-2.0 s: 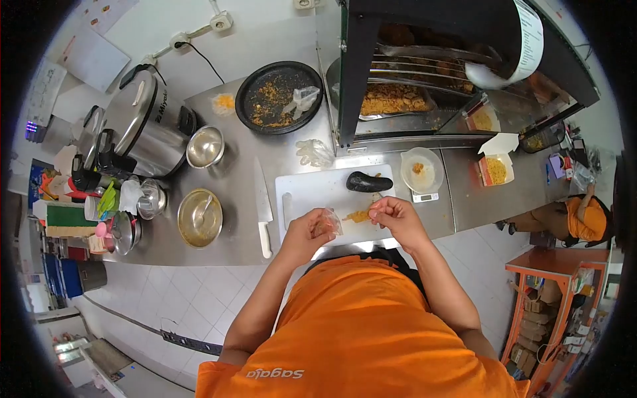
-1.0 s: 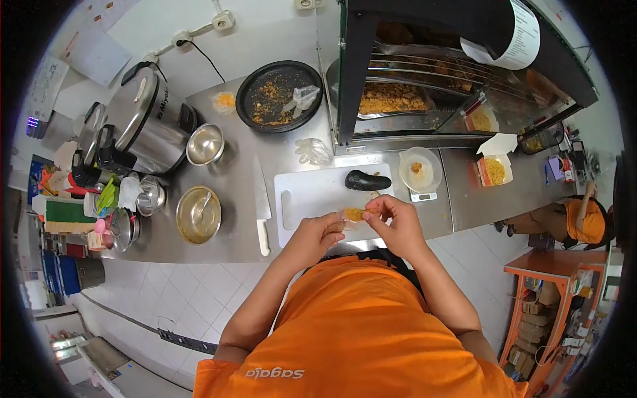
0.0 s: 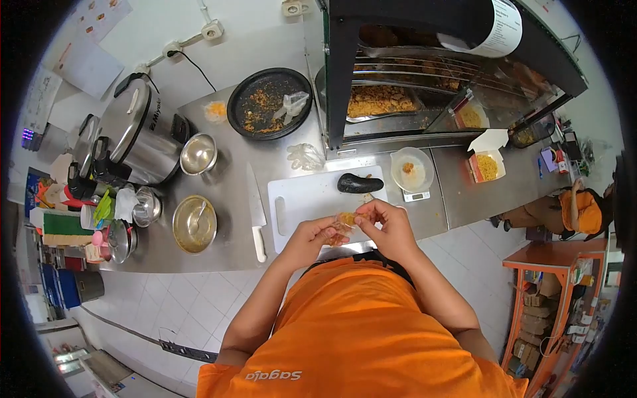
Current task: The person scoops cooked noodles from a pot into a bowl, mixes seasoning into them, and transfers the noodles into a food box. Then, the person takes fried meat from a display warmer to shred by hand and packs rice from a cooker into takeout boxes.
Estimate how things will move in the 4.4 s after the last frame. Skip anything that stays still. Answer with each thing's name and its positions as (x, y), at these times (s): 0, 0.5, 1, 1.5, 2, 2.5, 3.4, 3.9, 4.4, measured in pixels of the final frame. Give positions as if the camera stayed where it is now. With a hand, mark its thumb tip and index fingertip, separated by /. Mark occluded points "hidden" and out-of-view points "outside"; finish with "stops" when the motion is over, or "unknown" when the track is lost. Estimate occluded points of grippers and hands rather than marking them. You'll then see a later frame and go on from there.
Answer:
small piece of fried meat: (346, 219) (343, 219) (343, 216) (344, 217) (348, 219) (407, 207) hidden hidden hidden
small clear plastic wrapper: (334, 232) (333, 226) (333, 225) (330, 223) (332, 223) (345, 215) (352, 205) (354, 222) (344, 205)
left hand: (337, 227)/(347, 220) (335, 224)/(335, 221) (337, 226)/(334, 212) (333, 222)/(333, 216) (339, 227)/(337, 214) (350, 220)/(349, 208) (354, 212)/(355, 204) (362, 232)/(360, 222) (356, 216)/(353, 195)
right hand: (359, 217)/(360, 212) (355, 221)/(353, 215) (353, 220)/(353, 215) (350, 219)/(351, 213) (361, 213)/(358, 210) (427, 211)/(426, 199) unknown

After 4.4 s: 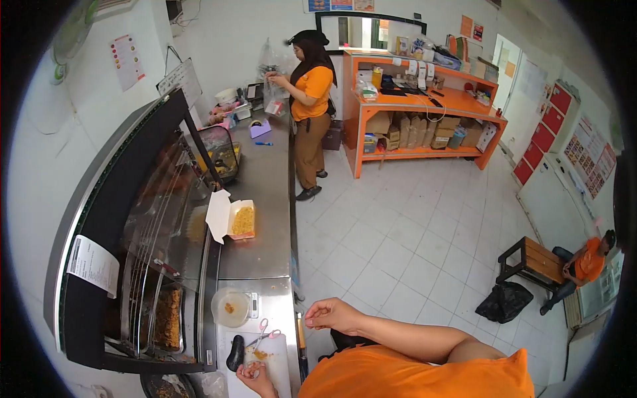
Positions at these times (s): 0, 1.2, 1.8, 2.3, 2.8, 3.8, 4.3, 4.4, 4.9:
open food box of yellow noodles: (241, 220) (241, 220) (241, 220) (241, 220) (241, 220) (244, 216) (256, 185) (259, 179) (269, 155)
left hand: (262, 363)/(243, 362) (256, 371)/(249, 373) (256, 370)/(247, 370) (254, 369)/(244, 370) (268, 359)/(266, 361) (250, 237)/(247, 235) unknown
right hand: (308, 319)/(307, 317) outside outside (350, 300)/(348, 293) (416, 297)/(420, 303) (419, 247)/(422, 247) unknown

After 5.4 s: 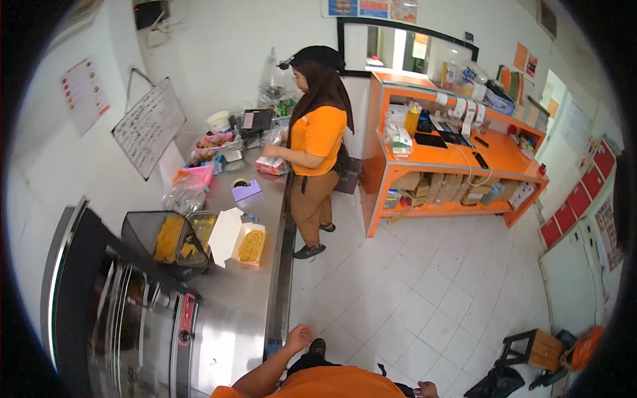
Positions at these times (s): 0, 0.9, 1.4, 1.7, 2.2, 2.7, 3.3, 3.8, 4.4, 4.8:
sliding glass door of the display warmer: (138, 343) (138, 343) (138, 343) (138, 343) (138, 343) (130, 366) hidden hidden hidden hidden
left hand: (310, 331)/(308, 328) outside outside outside outside outside outside outside outside outside
right hand: (418, 380)/(418, 382) (375, 374)/(378, 374) outside outside unknown

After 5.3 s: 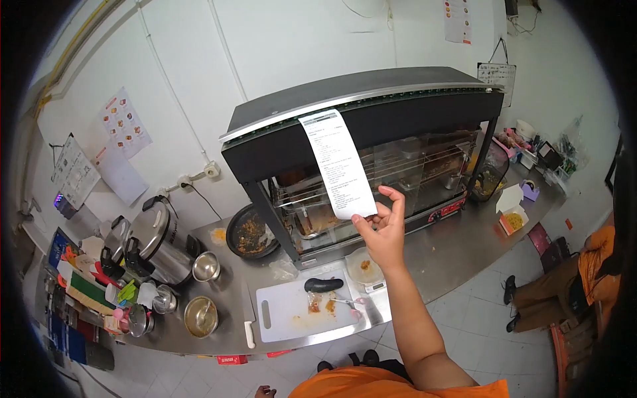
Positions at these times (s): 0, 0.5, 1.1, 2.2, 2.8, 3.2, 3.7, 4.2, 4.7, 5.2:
white printed order receipt: (338, 163) (338, 163) (336, 150) stops
left hand: (277, 387)/(269, 382) (275, 388)/(269, 384) (278, 391)/(272, 394) (136, 390)/(144, 382) (106, 348)/(102, 343) (72, 291)/(65, 286) (73, 295)/(70, 294) (72, 291)/(69, 288) stops
right hand: (357, 214)/(380, 186) (355, 215)/(378, 187) (353, 225)/(379, 199) (162, 381)/(158, 374) (95, 287)/(96, 287) (91, 242)/(89, 234) (88, 247)/(87, 245) (90, 241)/(91, 238) (94, 245)/(94, 243) (92, 254)/(92, 251)

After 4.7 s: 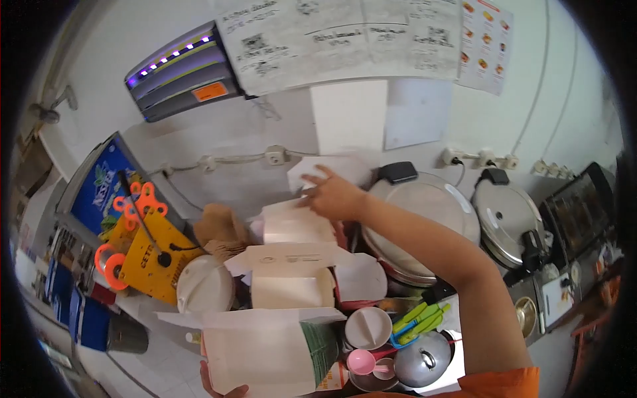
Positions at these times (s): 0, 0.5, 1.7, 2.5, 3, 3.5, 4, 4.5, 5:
red and white takeout box: (297, 225) (303, 222) (403, 389) (496, 386) (488, 368) (501, 356) stops
red and white takeout box: hidden hidden outside (493, 397) (486, 373) (452, 358) (474, 355) stops
large steel rice cooker lid: (509, 221) (509, 221) (509, 221) (509, 221) (509, 221) (509, 221) (509, 221) (527, 211) (521, 158)
left hand: (271, 388)/(244, 383) (271, 390)/(243, 383) outside/(377, 380) (485, 392)/(488, 377) (472, 367)/(468, 359) (455, 373)/(443, 376) (537, 270)/(532, 250) (571, 231)/(564, 200) (576, 139)/(556, 103)
right hand: (317, 208)/(313, 202) (330, 238)/(322, 228) outside (536, 386)/(535, 380) (540, 342)/(535, 339) (520, 333)/(516, 331) (538, 325)/(539, 310) (563, 300)/(563, 289) (500, 219)/(495, 214)

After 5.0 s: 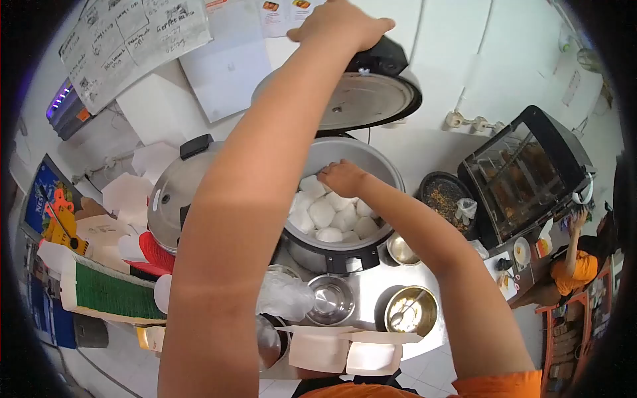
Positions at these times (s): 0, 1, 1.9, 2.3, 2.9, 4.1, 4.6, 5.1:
red and white takeout box: (374, 356) (374, 356) (374, 356) (374, 356) (372, 354) (521, 335) (545, 278) (533, 246)
red and white takeout box: (318, 351) (318, 351) (318, 351) (318, 351) (319, 351) (442, 360) (512, 305) (533, 289)
large steel rice cooker lid: (343, 98) hidden (342, 186) stops
wrapped white rice ball: hidden hidden (410, 363) (374, 366) (359, 358) (524, 330) (548, 274) (534, 251)
wrapped white rice ball: hidden hidden (389, 348) (318, 357) (309, 354) (438, 366) (508, 307) (530, 290)

